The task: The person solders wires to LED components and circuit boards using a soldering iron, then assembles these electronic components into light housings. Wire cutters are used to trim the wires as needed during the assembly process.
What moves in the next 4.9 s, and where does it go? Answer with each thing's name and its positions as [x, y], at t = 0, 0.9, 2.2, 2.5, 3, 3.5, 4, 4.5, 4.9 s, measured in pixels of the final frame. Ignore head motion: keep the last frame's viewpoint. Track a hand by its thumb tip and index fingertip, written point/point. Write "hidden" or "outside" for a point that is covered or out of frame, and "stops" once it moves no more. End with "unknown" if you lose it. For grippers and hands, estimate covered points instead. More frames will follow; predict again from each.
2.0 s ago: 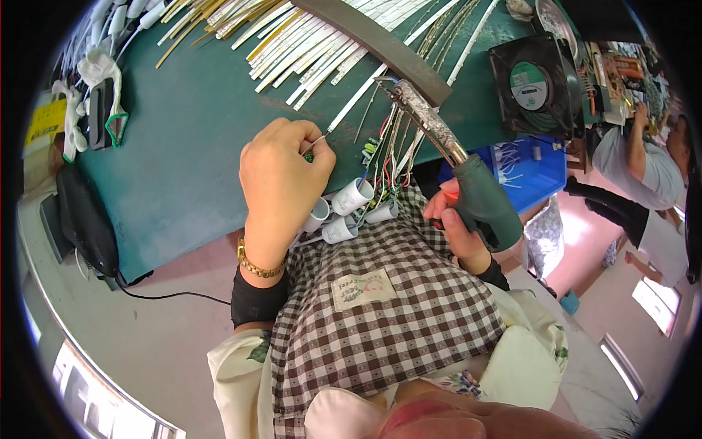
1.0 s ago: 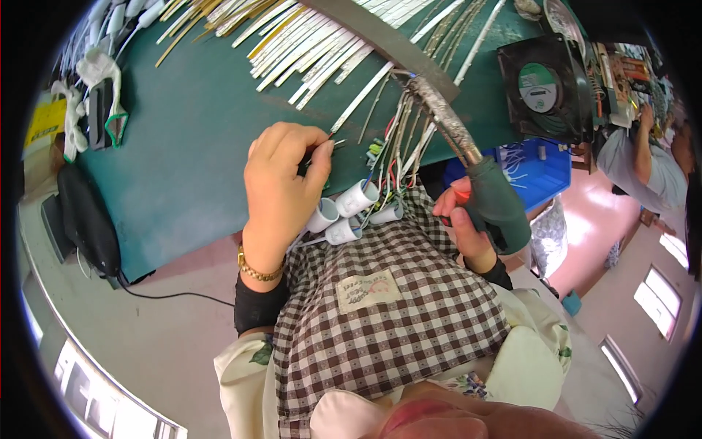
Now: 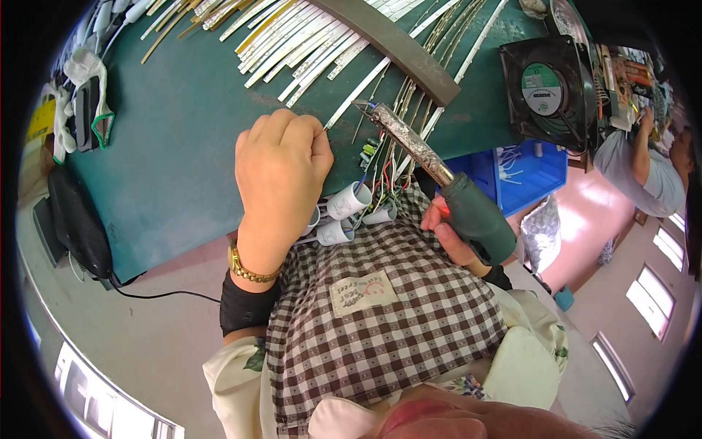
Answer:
green soldering gun: [464, 198] [444, 191] [470, 195] [472, 190] [491, 189] [499, 188] [503, 188] [531, 137] [514, 147]
white end cap with circuit board and wires: [313, 217] hidden [296, 213] [296, 215] [294, 209] [296, 203] [317, 200] [321, 210] [319, 199]
white LED strip: [366, 81] [361, 82] [365, 82] [364, 83] [364, 78] [359, 68] [365, 66] [388, 81] [387, 84]
left hand: [313, 132]/[313, 136] [314, 138]/[313, 138] [315, 135]/[311, 133] [317, 137]/[312, 135] [314, 135]/[309, 134] [315, 122]/[311, 119] [327, 124]/[318, 101] [357, 132]/[359, 126] [333, 97]/[313, 102]
right hand: [434, 230]/[432, 194] [421, 211]/[423, 199] [436, 231]/[437, 201] [435, 225]/[436, 208] [447, 216]/[453, 191] [460, 216]/[465, 182] [460, 211]/[467, 182] [475, 165]/[491, 133] [466, 173]/[477, 144]

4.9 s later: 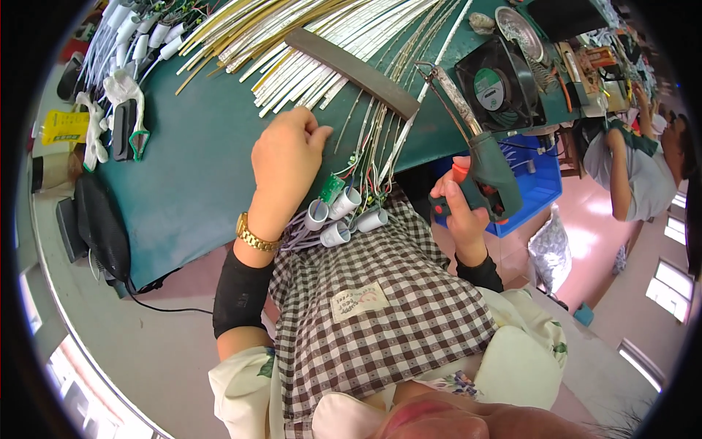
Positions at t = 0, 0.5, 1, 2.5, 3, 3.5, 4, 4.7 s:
green soldering gun: [486, 154] [481, 162] [477, 163] [434, 161] [414, 164] [453, 167] [451, 171] [452, 175]
white LED strip: hidden [337, 93] [352, 117] [349, 109] stops
white end cap with circuit board and wires: hidden hidden hidden [82, 75] hidden hidden hidden [241, 179]
left hand: [327, 131]/[311, 135] [341, 133]/[308, 142] [335, 134]/[315, 137] unknown
right hand: [446, 184]/[453, 158] [440, 192]/[447, 163] [438, 193]/[445, 165] [410, 191]/[415, 167] [391, 208]/[394, 188] [421, 201]/[424, 171] [416, 204]/[421, 176] [421, 204]/[425, 173]

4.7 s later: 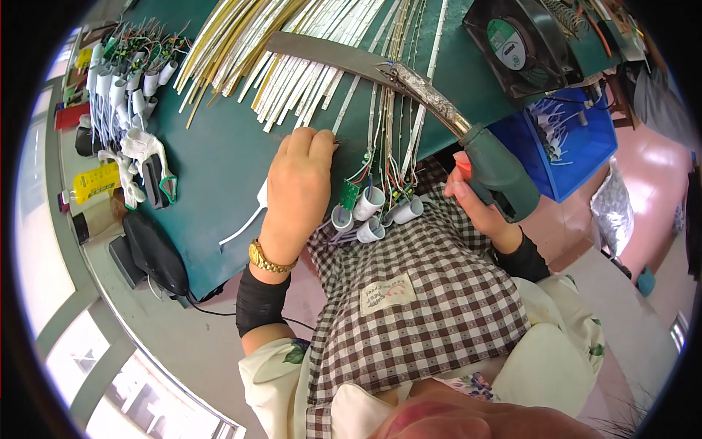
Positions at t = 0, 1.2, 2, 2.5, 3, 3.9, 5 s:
green soldering gun: [484, 150] [467, 171] [486, 177] [487, 174] [477, 187] [455, 194] [483, 180]
white end cap with circuit board and wires: [264, 194] [249, 191] [253, 177] [251, 175] [248, 184] stops
left hand: [329, 153]/[331, 139] [318, 152]/[318, 151] [332, 157]/[329, 151] [328, 158]/[327, 149] [322, 156]/[319, 157] stops
right hand: [455, 187]/[453, 153] [444, 205]/[440, 176] [452, 210]/[446, 180] [453, 210]/[449, 178] [452, 218]/[448, 187] [442, 233]/[434, 215] [456, 221]/[450, 188]

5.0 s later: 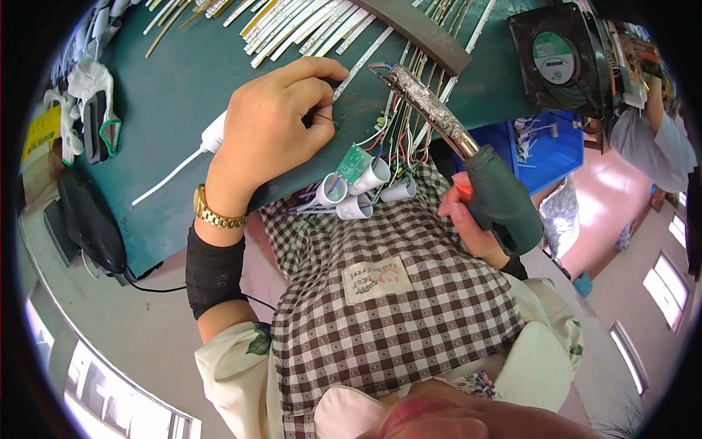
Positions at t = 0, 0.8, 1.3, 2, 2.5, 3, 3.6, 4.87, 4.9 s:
green soldering gun: [487, 172] [491, 174] [493, 171] [490, 169] [478, 168] [467, 161] [466, 158] [469, 164] [468, 164]
white end cap with circuit board and wires: [215, 134] [215, 134] [207, 135] [217, 160] [211, 157] [213, 153] [216, 154] [214, 135] [215, 135]
left hand: [318, 106]/[317, 106] [317, 108]/[315, 110] [308, 117]/[310, 107] [304, 108]/[304, 105] [301, 108]/[301, 104] [309, 114]/[305, 113] [314, 116]/[315, 111] [315, 110]/[323, 107] [315, 110]/[323, 108]
right hand: [450, 208]/[451, 173] [449, 205]/[457, 172] [455, 201]/[461, 171] [450, 201]/[456, 171] [441, 199]/[444, 169] [436, 194]/[436, 165] [438, 192]/[440, 162] stops

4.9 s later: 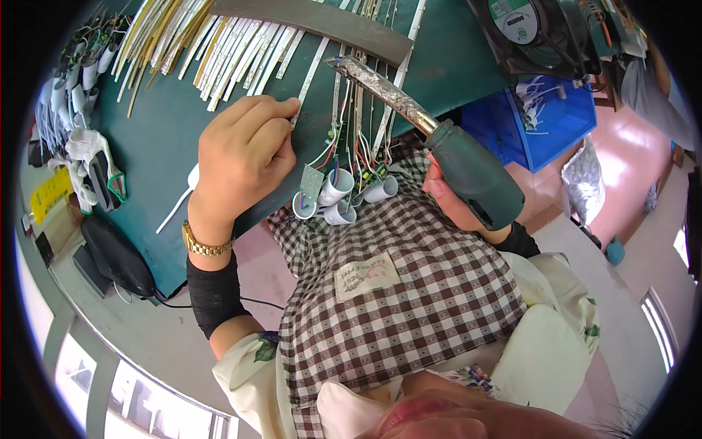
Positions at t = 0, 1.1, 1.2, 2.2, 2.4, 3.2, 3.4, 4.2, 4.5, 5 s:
green soldering gun: [453, 148] [415, 170] [414, 169] [473, 150] [483, 132] [351, 10] [357, 7] [355, 22] [362, 18] [368, 5]
white LED strip: [316, 63] [312, 67] [313, 65] [306, 69] [310, 65] [294, 98] [294, 98] [294, 93] [297, 94] [298, 98]
white end cap with circuit board and wires: [194, 177] [193, 180] [191, 180] [191, 181] [193, 176] hidden hidden [206, 191] [213, 195] [219, 197]
left hand: [279, 130]/[282, 130] [275, 132]/[277, 133] [275, 130]/[277, 132] [274, 132]/[271, 135] [277, 128]/[274, 131] [260, 144]/[261, 132] [268, 147]/[262, 136] [283, 124]/[280, 124] [285, 130]/[280, 131] [282, 135]/[278, 136]
right hand: [423, 185]/[424, 156] [415, 209]/[412, 202] [415, 208]/[411, 200] [439, 192]/[439, 159] [446, 181]/[443, 143] [346, 29]/[299, 39] [354, 24]/[298, 36] [339, 23]/[299, 36] [343, 25]/[290, 39] [353, 37]/[302, 37]

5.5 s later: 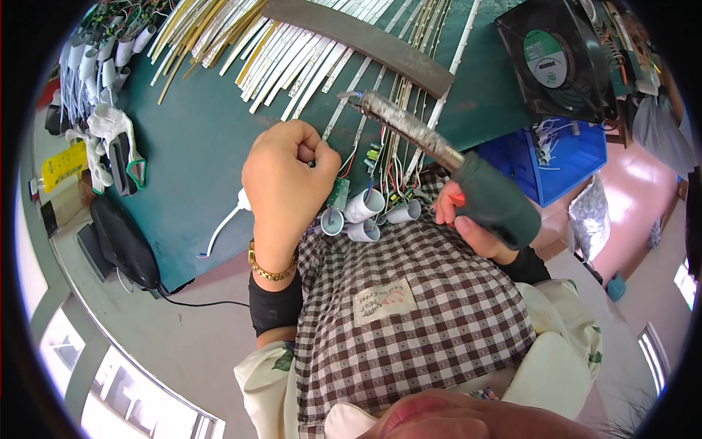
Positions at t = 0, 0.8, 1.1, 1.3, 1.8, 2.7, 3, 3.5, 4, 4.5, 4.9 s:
green soldering gun: [477, 179] [445, 200] [444, 197] [444, 196] [478, 187] [492, 186] [511, 186] [507, 177] [515, 173] [509, 162] [499, 160]
white end cap with circuit board and wires: [331, 222] [331, 222] [331, 222] [331, 222] [331, 222] [331, 222] [331, 222] [356, 236] [350, 240] stops
white LED strip: [375, 88] [375, 88] [375, 88] [375, 88] [375, 88] [375, 88] [375, 88] [371, 100] [365, 122] stops
white LED strip: [356, 80] [351, 84] [349, 86] [351, 85] [351, 85] [345, 95] [338, 95] [356, 99] [341, 124] stops
white end cap with circuit board and wires: [245, 200] [243, 199] [243, 199] [243, 200] [242, 198] [237, 200] [258, 206] [294, 217] [331, 227] stops
white work glove with green cuff: [115, 126] [115, 126] [115, 126] [115, 126] [115, 126] [115, 126] [115, 126] [115, 126] [115, 126] [113, 140] [105, 173]
small black rectangular case: [121, 165] [121, 165] [121, 165] [121, 165] [121, 165] [121, 165] [121, 165] [121, 165] [121, 165] [114, 172] [117, 193]
right hand: [459, 223]/[442, 184] [437, 235]/[436, 216] [439, 230]/[435, 209] [438, 230]/[433, 205] [462, 222]/[451, 197] [466, 232]/[458, 184] [478, 227]/[473, 181] [480, 223]/[471, 176] [488, 211]/[483, 172] [481, 198]/[478, 162] [472, 196]/[471, 162]

